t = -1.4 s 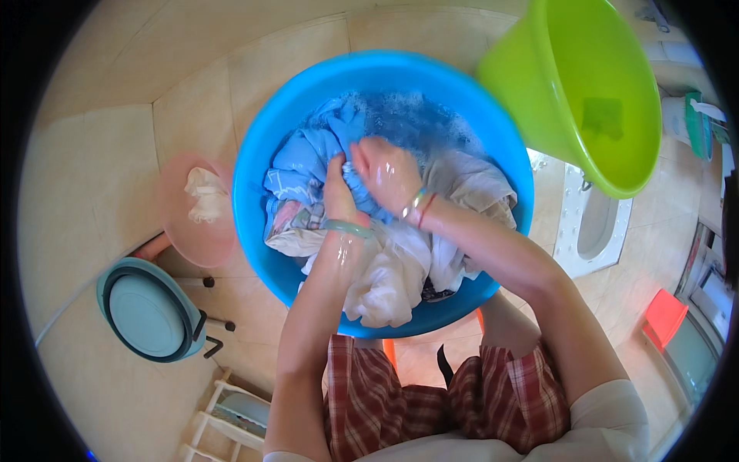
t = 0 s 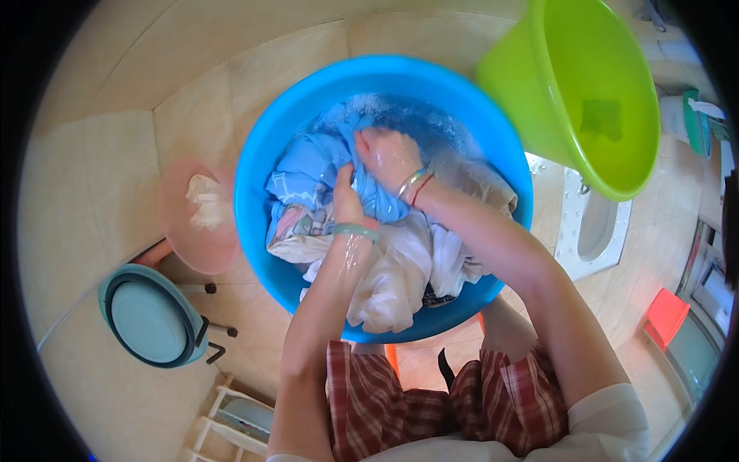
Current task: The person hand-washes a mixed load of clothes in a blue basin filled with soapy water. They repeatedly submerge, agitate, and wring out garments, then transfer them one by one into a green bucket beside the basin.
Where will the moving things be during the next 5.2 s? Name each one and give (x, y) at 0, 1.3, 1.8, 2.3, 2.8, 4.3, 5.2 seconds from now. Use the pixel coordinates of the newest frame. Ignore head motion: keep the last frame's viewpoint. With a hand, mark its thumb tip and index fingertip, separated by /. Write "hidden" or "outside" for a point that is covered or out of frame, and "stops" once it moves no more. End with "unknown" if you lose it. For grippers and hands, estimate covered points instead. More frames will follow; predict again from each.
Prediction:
left hand: (347, 158)/(365, 148) (343, 159)/(363, 146) (348, 154)/(363, 145) (348, 142)/(378, 140) (328, 169)/(352, 156) (362, 184)/(358, 148) (316, 180)/(337, 158)
right hand: (358, 139)/(369, 147) (347, 149)/(354, 149) (376, 132)/(383, 134) (365, 181)/(365, 178) (355, 159)/(366, 162) (379, 159)/(379, 134) (318, 203)/(324, 196)

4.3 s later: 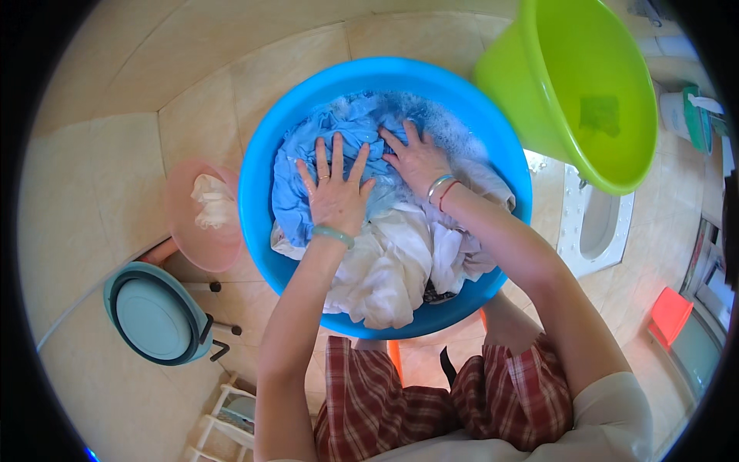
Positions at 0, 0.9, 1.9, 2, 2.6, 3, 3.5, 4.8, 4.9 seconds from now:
light blue garment: (341, 150) (338, 155) (339, 145) (334, 151) (344, 159) (349, 156) (337, 150) (354, 162) (347, 152)
left hand: (370, 182)/(365, 147) (324, 178)/(344, 157) (348, 143)/(358, 137) (350, 146)/(366, 139) (350, 171)/(369, 160) (342, 165)/(355, 156) (343, 156)/(358, 145) (331, 168)/(362, 159) (329, 177)/(354, 164)
right hand: (386, 158)/(386, 134) (325, 201)/(332, 194) (404, 139)/(404, 128) (381, 170)/(380, 160) (368, 160)/(374, 162) (381, 138)/(390, 137) (364, 189)/(368, 182) (329, 243)/(334, 237) (339, 192)/(344, 190)

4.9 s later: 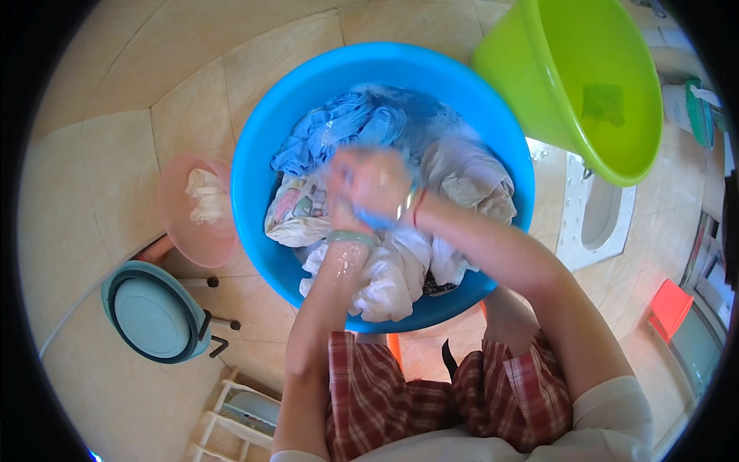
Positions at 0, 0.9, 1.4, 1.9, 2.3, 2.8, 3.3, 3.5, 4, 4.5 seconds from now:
light blue garment: (344, 139) (368, 170) (368, 163) (349, 173) (374, 160) (371, 173) (371, 163) (380, 177) (387, 197) (381, 166)
left hand: (326, 165)/(352, 151) (359, 182)/(366, 183) (339, 159)/(324, 150) (320, 127)/(355, 116) (329, 149)/(355, 138) (349, 149)/(328, 131) (328, 135)/(355, 126) (325, 149)/(351, 134) (340, 152)/(354, 143) (343, 133)/(323, 126)
right hand: (335, 180)/(341, 178) (367, 126)/(372, 115) (395, 133)/(414, 91) (353, 173)/(355, 160) (310, 233)/(320, 222) (392, 130)/(397, 113) (333, 234)/(334, 220) (312, 271)/(318, 256) (357, 129)/(364, 130) (384, 119)/(398, 113)

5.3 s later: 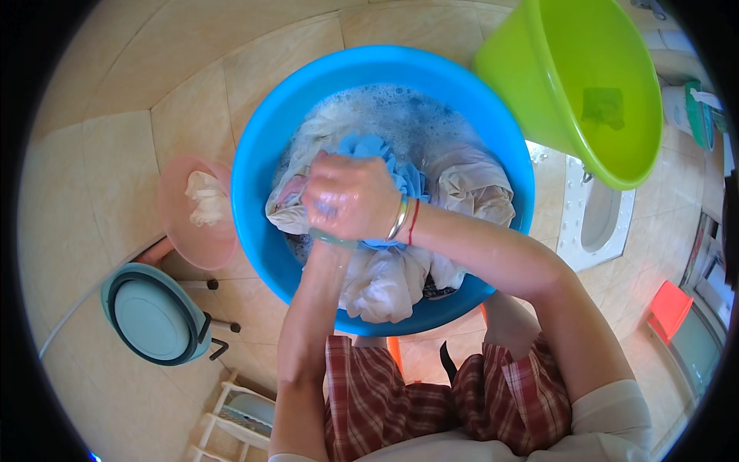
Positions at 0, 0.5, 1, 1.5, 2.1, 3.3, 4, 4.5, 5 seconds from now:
light blue garment: (387, 167) (379, 175) (377, 180) (396, 186) (387, 170) (366, 177) (368, 204) (382, 223) (366, 238)
left hand: (324, 163)/(351, 144) (344, 145)/(324, 136) (323, 137)/(362, 131) (325, 166)/(350, 156) (340, 140)/(336, 130) (272, 164)/(295, 145) (359, 292)/(355, 278) (334, 201)/(339, 175) (342, 308)/(348, 270)
right hand: (319, 190)/(327, 188) (385, 140)/(394, 121) (318, 261)/(321, 253) (313, 174)/(324, 173) (393, 123)/(397, 112) (407, 110)/(407, 111) (410, 182)/(406, 162) (435, 284)/(423, 275) (406, 205)/(403, 196)

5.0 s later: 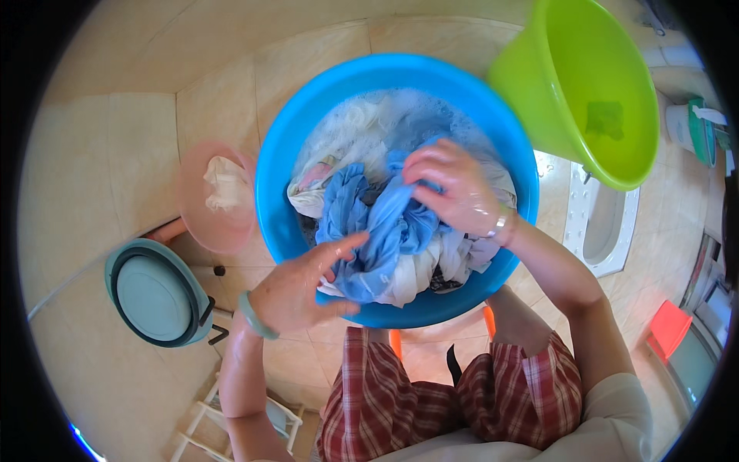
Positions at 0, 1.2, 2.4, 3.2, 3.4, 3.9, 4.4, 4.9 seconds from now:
light blue garment: (379, 222) (377, 222) hidden (416, 168) (399, 163) (379, 113) (345, 138) (216, 172)
left hand: (351, 291)/(360, 252) (342, 259)/(333, 244) unknown
right hand: (418, 193)/(416, 185) (418, 237)/(418, 224) unknown

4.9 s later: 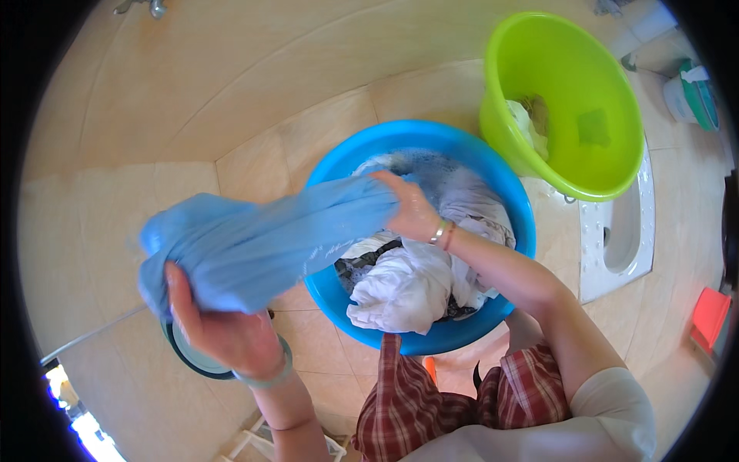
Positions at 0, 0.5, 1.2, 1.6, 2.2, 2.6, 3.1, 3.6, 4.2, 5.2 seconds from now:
light blue garment: (271, 243) (404, 194) (418, 241) (421, 269) (429, 265) (439, 263) (389, 223) (419, 261) (440, 241) (442, 260)
left hand: (173, 286)/(181, 241) (420, 260)/(348, 178) (387, 239)/(437, 214) (418, 268)/(459, 244) (460, 264)/(451, 241) (458, 235)/(441, 214) (356, 240)/(397, 218) (379, 239)/(408, 222) (469, 264)/(409, 207) (472, 272)/(436, 217)
right hand: (364, 220)/(363, 179) (411, 207)/(416, 163) (424, 220)/(387, 156) (403, 255)/(388, 242) (384, 239)/(401, 245) (388, 209)/(400, 215) (394, 286)/(400, 281) (465, 193)/(444, 171) (422, 200)/(421, 157) (420, 191)/(405, 169)

